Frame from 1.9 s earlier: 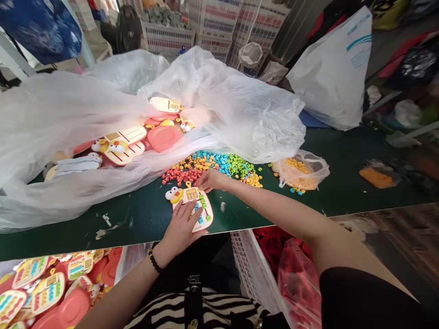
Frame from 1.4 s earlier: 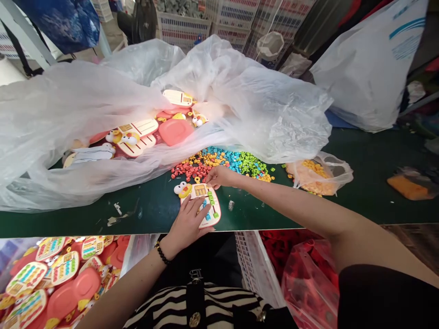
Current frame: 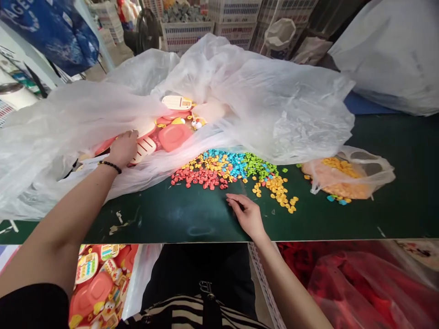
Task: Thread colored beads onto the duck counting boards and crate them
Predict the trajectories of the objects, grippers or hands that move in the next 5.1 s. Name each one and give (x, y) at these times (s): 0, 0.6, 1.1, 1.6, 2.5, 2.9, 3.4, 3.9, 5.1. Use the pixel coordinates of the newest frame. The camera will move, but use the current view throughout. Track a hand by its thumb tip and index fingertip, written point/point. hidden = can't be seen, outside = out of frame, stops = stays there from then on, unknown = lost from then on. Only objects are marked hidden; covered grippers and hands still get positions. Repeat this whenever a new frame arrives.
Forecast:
duck counting board: (141, 129) (212, 225) (211, 215) stops
left hand: (141, 135)/(138, 138) (185, 222)/(201, 228) (215, 236)/(218, 217) (212, 236)/(215, 217) (214, 240)/(208, 205) (215, 239)/(202, 206) (213, 242)/(202, 219) (217, 247)/(210, 206) (214, 243)/(204, 210)
right hand: (229, 199)/(224, 195) (223, 188)/(216, 188) (218, 203)/(212, 198) (217, 203)/(213, 205) (228, 189)/(224, 185) (217, 206)/(214, 193) (218, 183)/(213, 181) (219, 193)/(214, 187) (224, 201)/(219, 190)

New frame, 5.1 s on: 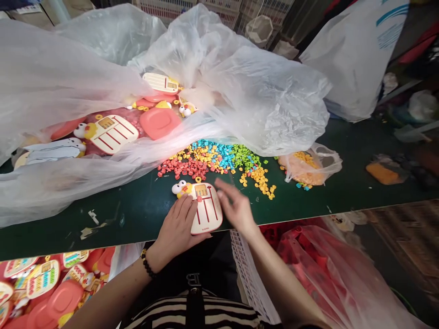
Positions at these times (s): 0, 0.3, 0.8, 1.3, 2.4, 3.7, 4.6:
left hand: (209, 233)/(199, 201) (209, 238)/(199, 204) (212, 235)/(203, 199) (212, 232)/(202, 198) (207, 230)/(199, 211) (207, 226)/(195, 197) (210, 221)/(200, 196)
right hand: (220, 191)/(213, 180) (226, 170)/(221, 168) (213, 182)/(208, 183) (205, 188)/(196, 183) (198, 206)/(199, 183) (223, 174)/(222, 163) (207, 195)/(201, 186)

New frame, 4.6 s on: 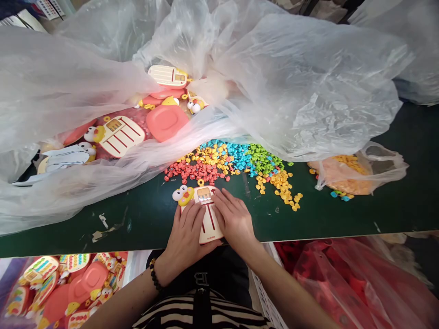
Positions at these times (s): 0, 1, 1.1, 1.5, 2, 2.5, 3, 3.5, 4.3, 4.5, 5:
left hand: (218, 235)/(207, 206) (214, 242)/(203, 202) (212, 243)/(203, 202) (215, 242)/(206, 212) (214, 242)/(206, 210) (212, 242)/(208, 208) (210, 245)/(207, 208) (209, 244)/(207, 209) (213, 245)/(208, 209) (210, 245)/(205, 208) (220, 242)/(218, 208)
right hand: (215, 206)/(209, 194) (233, 173)/(228, 173) (233, 174)/(229, 175) (228, 181)/(221, 179) (215, 208)/(201, 202) (238, 171)/(234, 171) (213, 194)/(205, 192) (219, 204)/(211, 198) (249, 170)/(246, 167) (248, 170)/(248, 168) (244, 174)/(242, 172)

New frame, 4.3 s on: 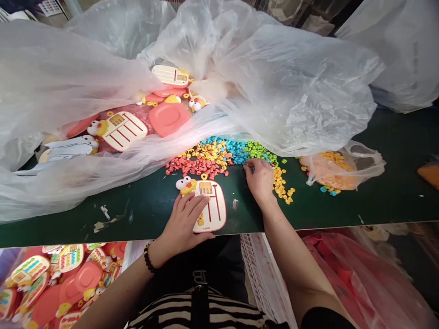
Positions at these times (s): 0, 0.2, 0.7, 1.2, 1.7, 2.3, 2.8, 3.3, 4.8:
left hand: (212, 235)/(208, 200) (210, 233)/(206, 199) (219, 231)/(217, 200) (218, 227)/(206, 193) (209, 233)/(205, 200) (209, 239)/(200, 197) (212, 235)/(204, 198) (210, 230)/(208, 203) (216, 229)/(212, 216)
right hand: (245, 165)/(243, 163) (244, 166)/(244, 163) (241, 168)/(239, 167) (215, 186)/(208, 180) (211, 210)/(212, 189) (212, 212)/(207, 192) (250, 170)/(245, 166) (213, 186)/(208, 186) (214, 192)/(207, 195)

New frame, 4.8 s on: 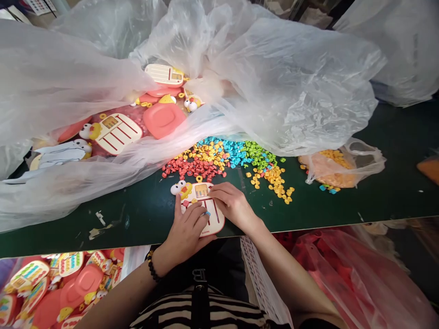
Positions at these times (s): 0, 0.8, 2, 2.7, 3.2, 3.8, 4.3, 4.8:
left hand: (215, 232)/(210, 219) (219, 231)/(212, 202) (216, 231)/(213, 208) (219, 233)/(212, 201) (218, 232)/(211, 205) (215, 233)/(208, 203) (217, 233)/(211, 207) (214, 234)/(211, 207)
right hand: (211, 195)/(205, 197) (233, 165)/(231, 162) (240, 164)/(234, 162) (216, 186)/(210, 183) (215, 195)/(208, 187) (216, 203)/(207, 196) (218, 209)/(209, 199) (245, 188)/(232, 183)

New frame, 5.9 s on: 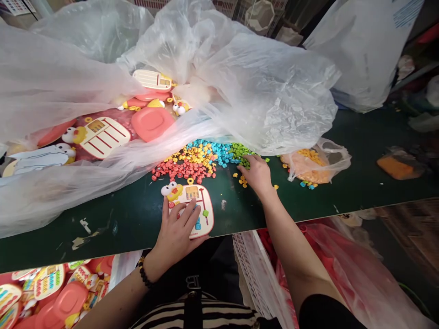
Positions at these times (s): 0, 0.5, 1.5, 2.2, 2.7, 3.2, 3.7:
right hand: (240, 164)/(240, 158) (233, 171)/(230, 166) (201, 193)/(195, 189) (183, 203)/(176, 203) (202, 193)/(194, 189) (234, 167)/(231, 167) (202, 195)/(192, 189)

